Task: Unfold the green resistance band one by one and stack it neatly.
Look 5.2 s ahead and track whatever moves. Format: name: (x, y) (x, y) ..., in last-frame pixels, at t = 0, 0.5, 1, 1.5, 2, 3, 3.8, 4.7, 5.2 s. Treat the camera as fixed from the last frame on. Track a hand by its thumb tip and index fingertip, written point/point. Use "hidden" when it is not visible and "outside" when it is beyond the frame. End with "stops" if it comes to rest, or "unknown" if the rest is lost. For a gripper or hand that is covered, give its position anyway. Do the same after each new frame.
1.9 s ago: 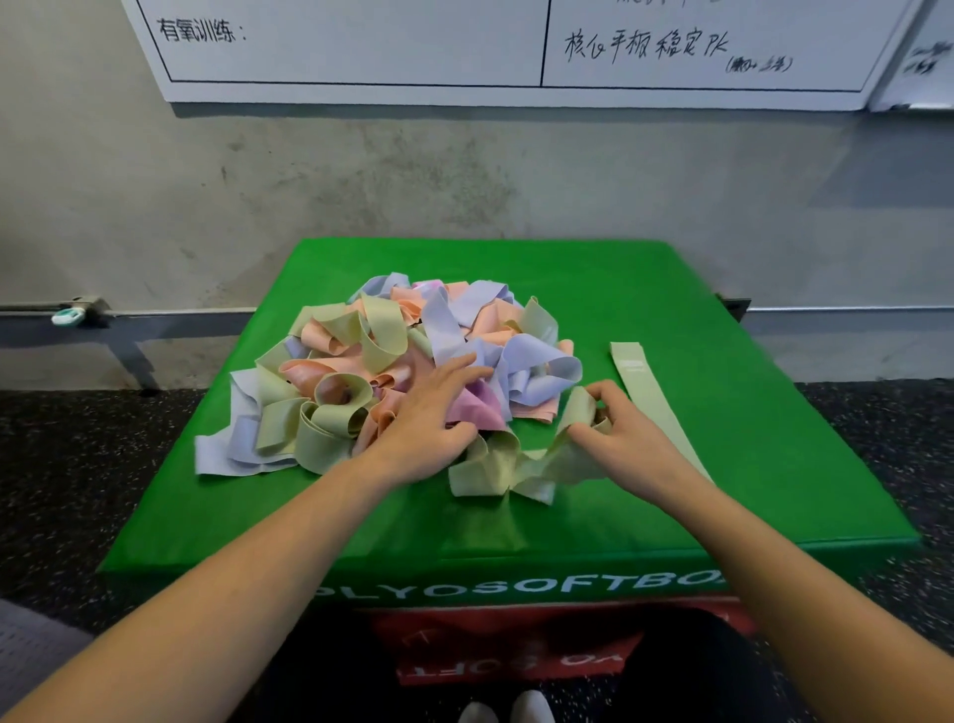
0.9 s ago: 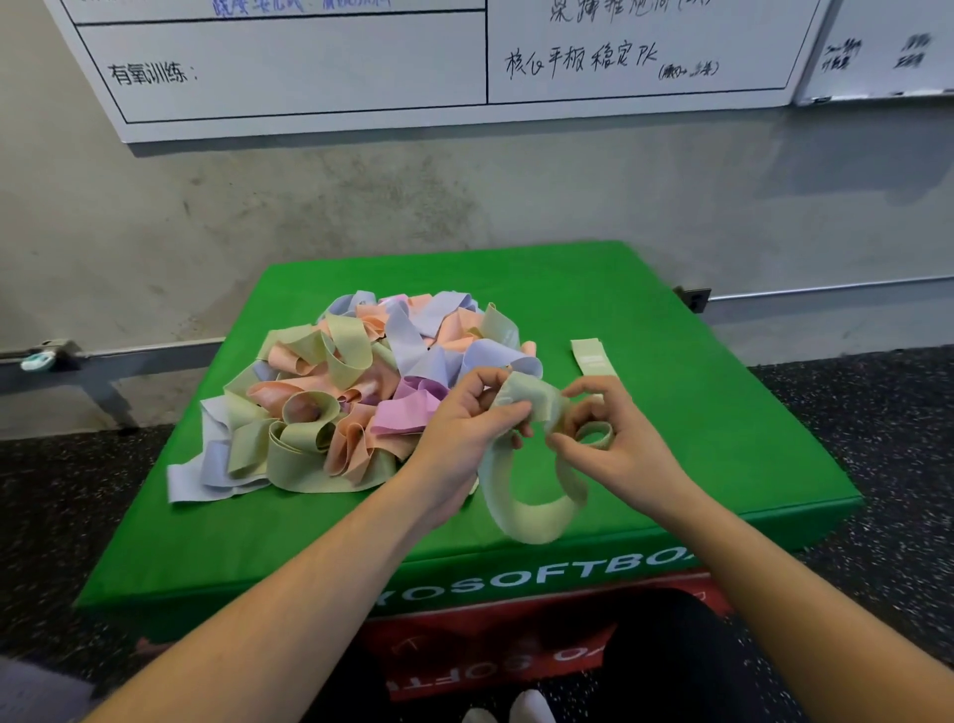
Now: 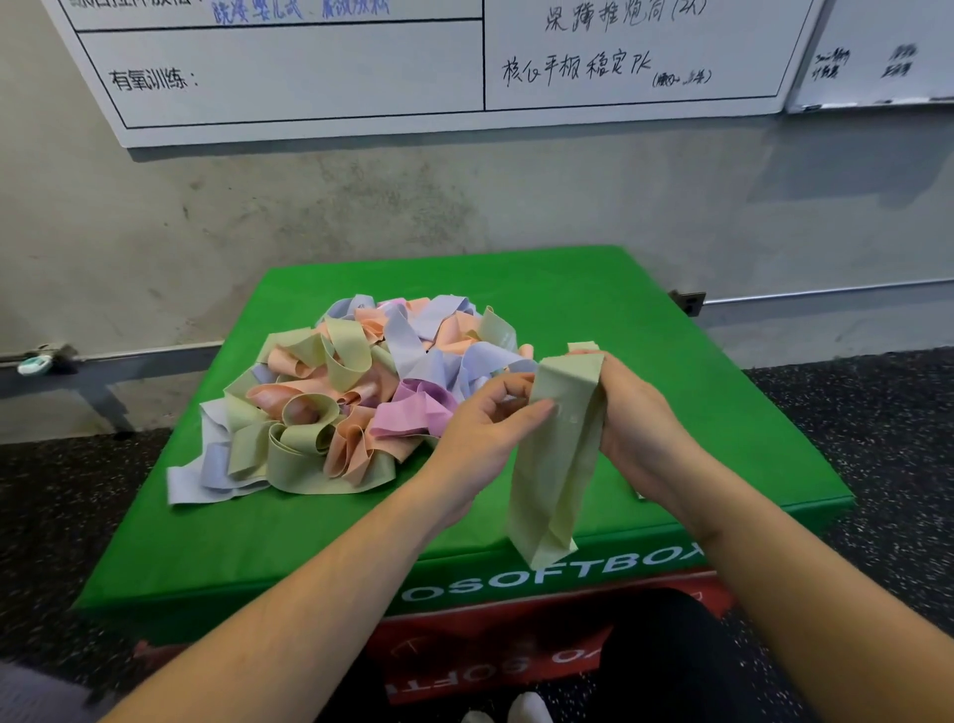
green resistance band: (555, 455) (553, 457) (563, 450) (589, 429) (612, 386) (620, 411) stops
left hand: (559, 404)/(556, 402) (547, 374)/(543, 387) (572, 369)/(562, 366) (589, 364)/(604, 363) (586, 321)/(600, 315) (585, 347)/(573, 333) (583, 350)/(580, 333) (536, 368)/(546, 364) (399, 447)/(397, 427)
right hand: (572, 357)/(546, 362) (558, 376)/(538, 378) (587, 358)/(575, 357) (626, 346)/(581, 358) (625, 432)/(617, 437) (671, 479)/(650, 462) (657, 490)/(646, 477) (645, 458)/(642, 453) (510, 466)/(502, 459)

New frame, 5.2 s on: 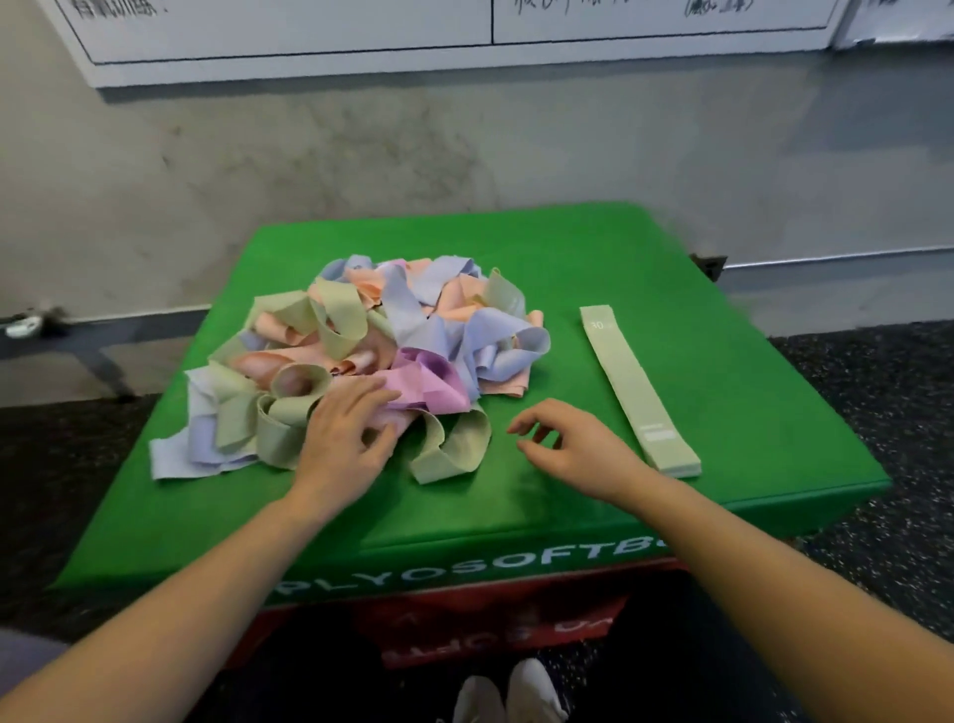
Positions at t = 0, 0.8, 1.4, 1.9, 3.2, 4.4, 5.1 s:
green resistance band: (450, 444) (476, 444) (502, 434) (501, 427) (521, 467) (583, 521) (571, 474)
left hand: (397, 422)/(395, 400) (407, 421)/(417, 401) (429, 436)/(432, 404) (432, 438)/(425, 410) (525, 431)/(524, 439) (580, 428)/(588, 428) (568, 401)/(555, 400)
right hand: (517, 444)/(509, 437) (496, 476)/(510, 473) (500, 434)/(521, 413) (527, 429)/(541, 441) (576, 449)/(592, 459) (565, 407)/(589, 400) (607, 380)/(590, 376)

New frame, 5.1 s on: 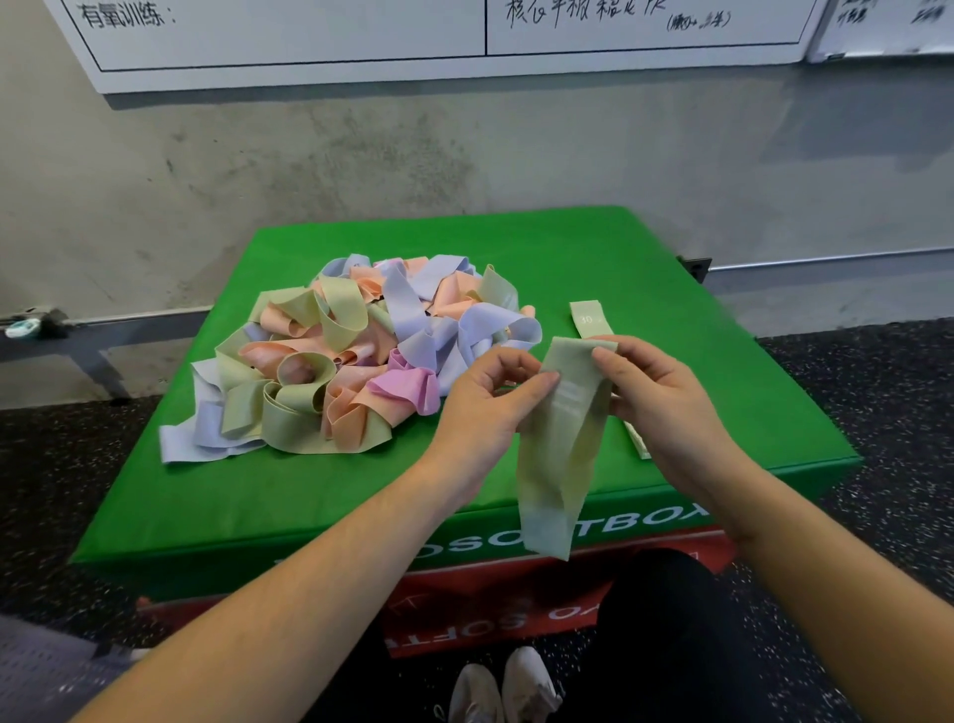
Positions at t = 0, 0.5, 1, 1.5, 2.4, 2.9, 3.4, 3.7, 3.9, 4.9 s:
green resistance band: (560, 444) (593, 429) (592, 395) (623, 353) (615, 377) (614, 381) (619, 378) (609, 356) stops
left hand: (558, 376)/(546, 375) (593, 364)/(607, 360) (579, 305)/(593, 299) (594, 268)/(609, 265) (579, 303)/(579, 291) (583, 308)/(581, 295) (597, 312)/(597, 292) (561, 336)/(572, 327) (477, 364)/(488, 356) (295, 420)/(275, 396)
right hand: (593, 356)/(577, 353) (613, 322)/(581, 337) (610, 400)/(602, 394) (668, 417)/(682, 384) (672, 432)/(660, 429) (661, 448)/(652, 437) (658, 450)/(651, 437) (638, 434)/(631, 410) (579, 434)/(573, 415) (283, 372)/(274, 344)

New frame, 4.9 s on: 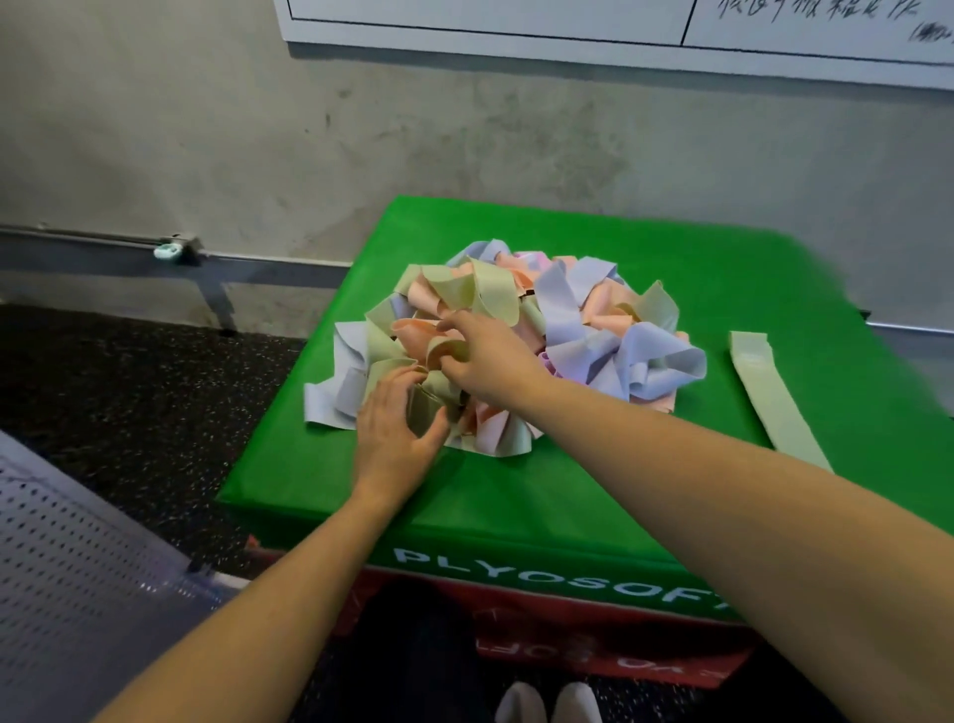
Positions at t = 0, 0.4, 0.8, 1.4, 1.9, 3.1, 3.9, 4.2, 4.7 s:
green resistance band: (440, 380) (452, 400) (508, 370) (566, 374) (667, 415) (800, 477) (814, 456) (841, 454) (835, 404)
left hand: (447, 410)/(426, 378) (458, 416)/(434, 371) (476, 427)/(454, 374) (515, 400)/(495, 363) (553, 382)/(540, 387) (829, 400)/(802, 395) (849, 340)/(812, 349) (849, 356)/(845, 361) (835, 290)/(832, 301)
right hand: (442, 357)/(435, 325) (463, 391)/(475, 392) (528, 332)/(505, 330) (618, 309)/(617, 311) (712, 314)/(686, 324) (825, 372)/(793, 383) (843, 408)/(852, 399) (875, 385)/(874, 384) (866, 446)/(848, 455)

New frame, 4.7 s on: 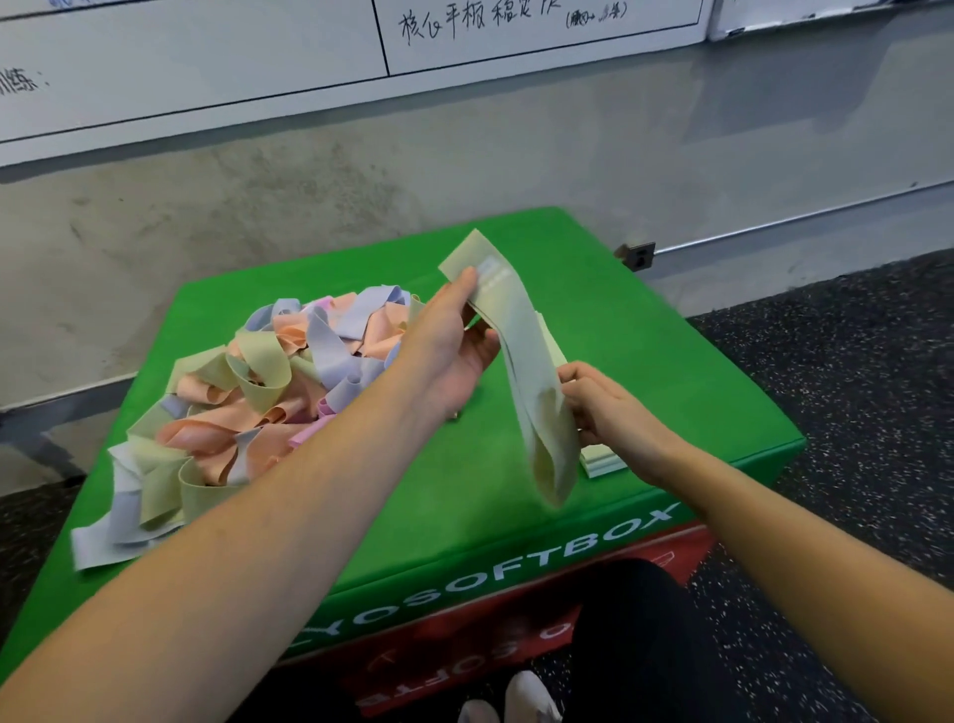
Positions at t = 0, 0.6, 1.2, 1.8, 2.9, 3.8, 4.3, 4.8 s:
green resistance band: (526, 365) (555, 355) (565, 378) (565, 391) (527, 366) stops
green resistance band: (256, 368) (256, 368) (256, 368) (256, 368) (256, 368) (216, 364) (236, 394) (285, 406)
left hand: (477, 277)/(487, 283) (505, 283)/(504, 272) (520, 318)/(514, 304) (514, 329)/(511, 306) (301, 454)/(308, 433) (241, 461)/(238, 452) (249, 468)/(187, 426) (276, 450)/(235, 390)
right hand: (559, 390)/(549, 403) (604, 422)/(587, 410) (610, 452)/(596, 444) (604, 459)/(595, 447) (420, 451)/(407, 442) (202, 381)/(210, 341) (251, 446)/(261, 440) (260, 431)/(307, 430)

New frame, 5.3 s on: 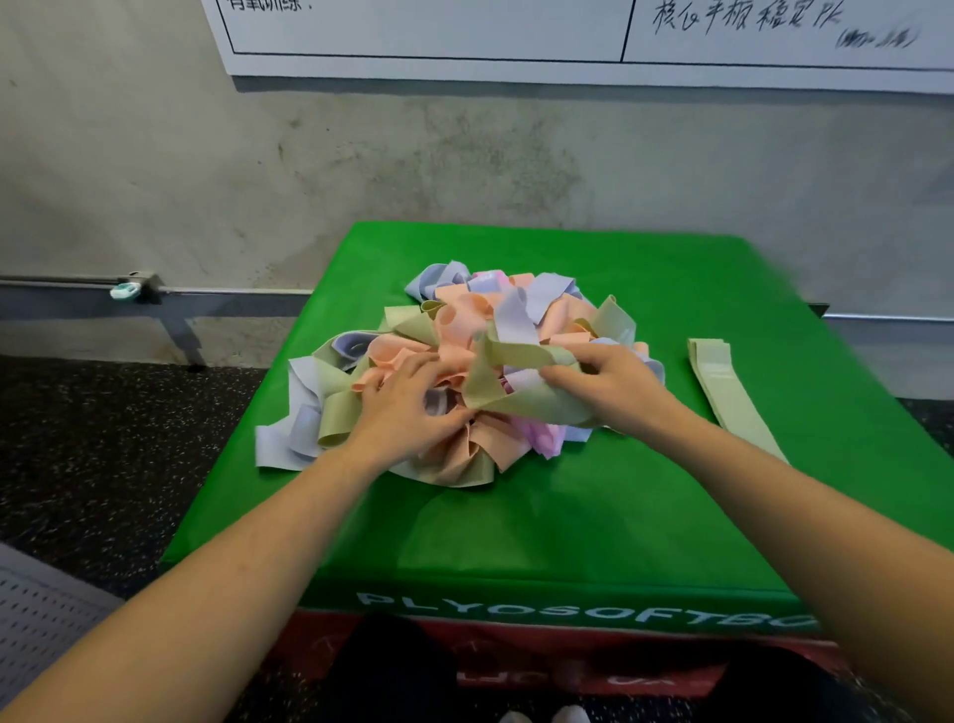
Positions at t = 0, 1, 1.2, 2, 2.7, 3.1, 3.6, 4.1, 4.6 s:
green resistance band: (519, 382) (662, 506) (650, 462) (594, 459) (630, 474) (674, 454) (686, 441) (714, 381) (746, 383)
left hand: (477, 403)/(458, 360) (674, 445)/(683, 460) (638, 410)/(644, 398) (617, 366)/(635, 368) (634, 418)/(596, 392) (724, 376)/(739, 378) (741, 377)/(753, 373) (735, 300)/(750, 306) (736, 290)/(733, 289)
right hand: (541, 367)/(539, 383) (694, 463)/(695, 434) (727, 455)/(777, 474) (637, 457)/(634, 439) (689, 434)/(688, 424) (721, 387)/(723, 385) (769, 368)/(781, 369) (772, 449)/(767, 458) (835, 475)/(841, 457)

